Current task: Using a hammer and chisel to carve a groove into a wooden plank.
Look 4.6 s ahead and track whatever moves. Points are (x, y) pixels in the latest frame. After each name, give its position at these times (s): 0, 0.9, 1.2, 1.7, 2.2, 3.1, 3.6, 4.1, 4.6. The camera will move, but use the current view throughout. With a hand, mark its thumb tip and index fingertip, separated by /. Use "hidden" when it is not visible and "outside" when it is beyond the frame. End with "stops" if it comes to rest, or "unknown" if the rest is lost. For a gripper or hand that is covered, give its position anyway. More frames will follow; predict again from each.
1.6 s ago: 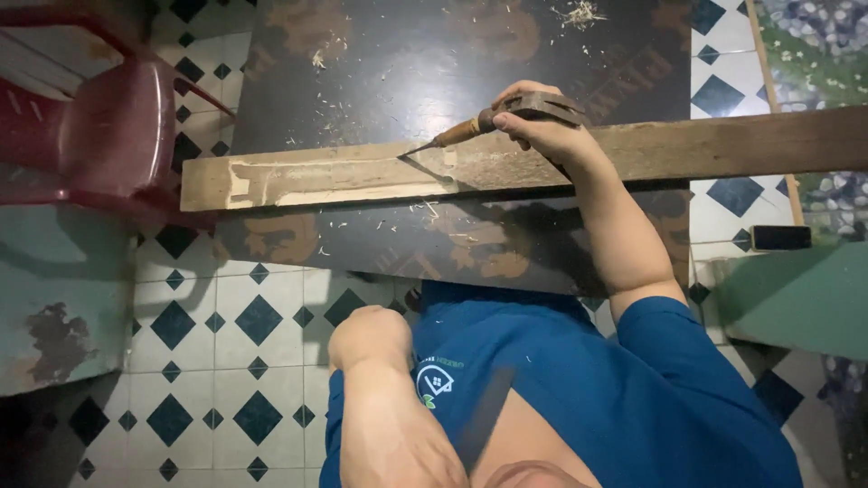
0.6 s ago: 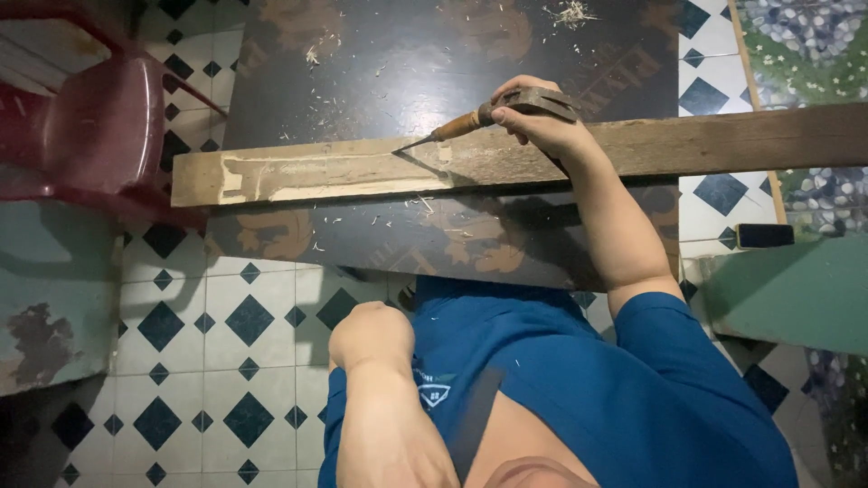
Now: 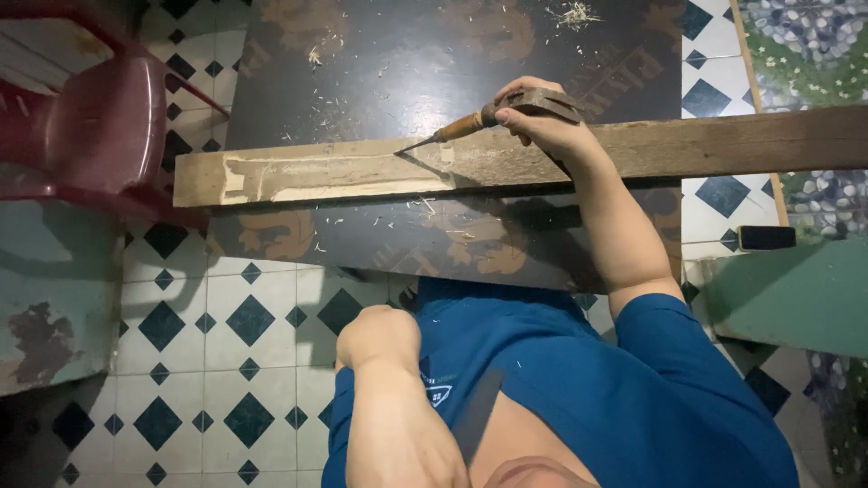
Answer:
claw hammer: (538, 104) (527, 113) (523, 116) (523, 109) (522, 102) (529, 107) (523, 112) (530, 114) (541, 100)
left hand: (387, 351)/(391, 333) (466, 147)/(464, 134) (467, 142)/(458, 135) (458, 137)/(448, 131) stops
right hand: (494, 113)/(495, 106) (488, 123)/(484, 107) (481, 123)/(480, 112) (478, 116)/(479, 104) (479, 123)/(477, 103) (482, 119)/(493, 98) (478, 123)/(489, 100) (484, 119)/(498, 94) (496, 112)/(504, 91)

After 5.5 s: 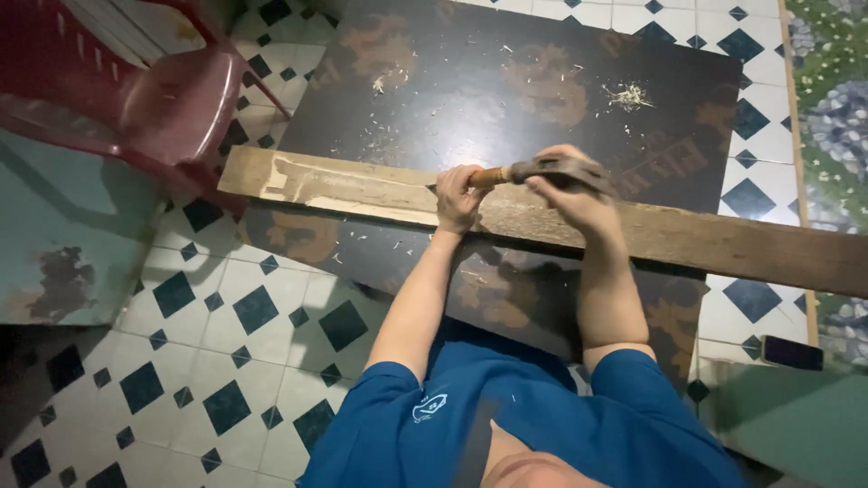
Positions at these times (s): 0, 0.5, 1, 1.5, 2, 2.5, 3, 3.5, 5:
claw hammer: (566, 172) (558, 170) (567, 148) (566, 153) (571, 163) (563, 168) (566, 168) (581, 165) (558, 190)
left hand: (498, 187)/(483, 175) (496, 187)/(483, 176) (499, 190)/(485, 176) (501, 188)/(487, 176) (500, 188)/(488, 175) (499, 189)/(487, 176) (500, 190)/(489, 176) (500, 189)/(489, 176) (455, 166)/(467, 159)
right hand: (521, 177)/(534, 158) (516, 177)/(529, 158) (515, 170)/(528, 149) (520, 167)/(539, 154) (536, 160)/(539, 145) (525, 169)/(538, 153) (518, 177)/(534, 161) (527, 172)/(539, 155) (503, 203)/(510, 176)

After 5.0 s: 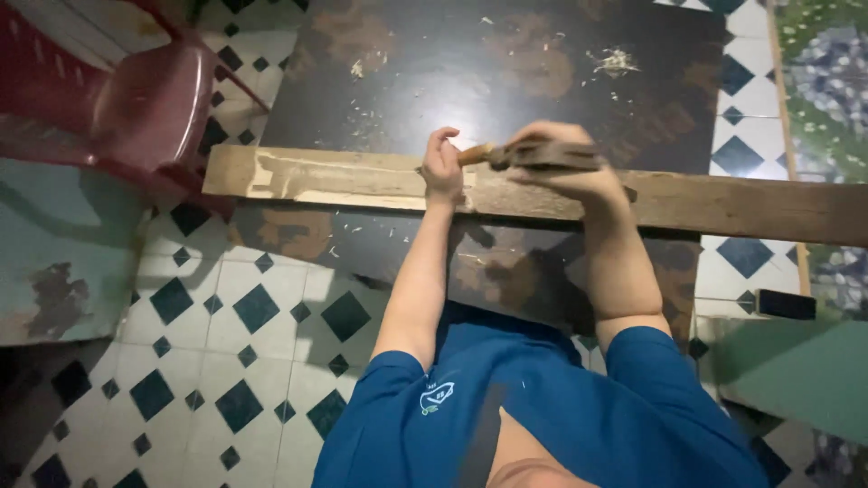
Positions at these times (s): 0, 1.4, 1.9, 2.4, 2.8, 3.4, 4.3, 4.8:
claw hammer: (552, 157) (542, 136) (555, 128) (539, 133) (543, 137) (535, 139) (544, 138) (526, 156)
wooden-handled chisel: (458, 159) (457, 138) (461, 145) (460, 148) (460, 151) (460, 150) (454, 157) (448, 157)
left hand: (443, 141)/(455, 133) (446, 118)/(454, 141) (454, 121)/(461, 141) (456, 121)/(461, 144) (456, 124)/(460, 146) (456, 122)/(462, 145) (473, 163)/(461, 149) (472, 166)/(456, 144)
right hand: (497, 175)/(502, 146) (497, 158)/(492, 134) (505, 145)/(501, 119) (496, 160)/(481, 117) (498, 157)/(484, 125) (490, 160)/(480, 136) (493, 162)/(489, 133) (484, 176)/(478, 149)

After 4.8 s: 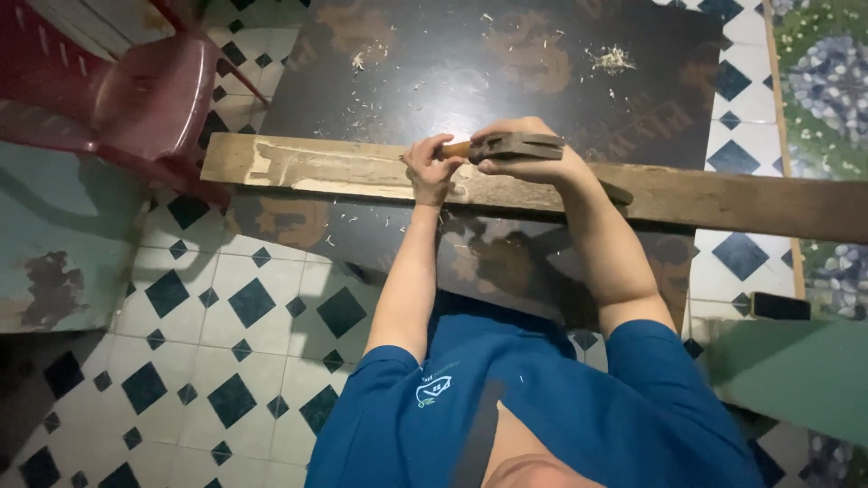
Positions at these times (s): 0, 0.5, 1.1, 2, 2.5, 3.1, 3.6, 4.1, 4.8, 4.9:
claw hammer: (519, 148) (526, 150) (518, 147) (529, 133) (531, 135) (527, 144) (538, 146) (526, 143) stops
right hand: (478, 167)/(473, 141) (482, 166)/(479, 136) (476, 163)/(475, 137) (488, 149)/(493, 128) (489, 151)/(493, 129) (488, 154)/(489, 133) (489, 160)/(494, 136) stops

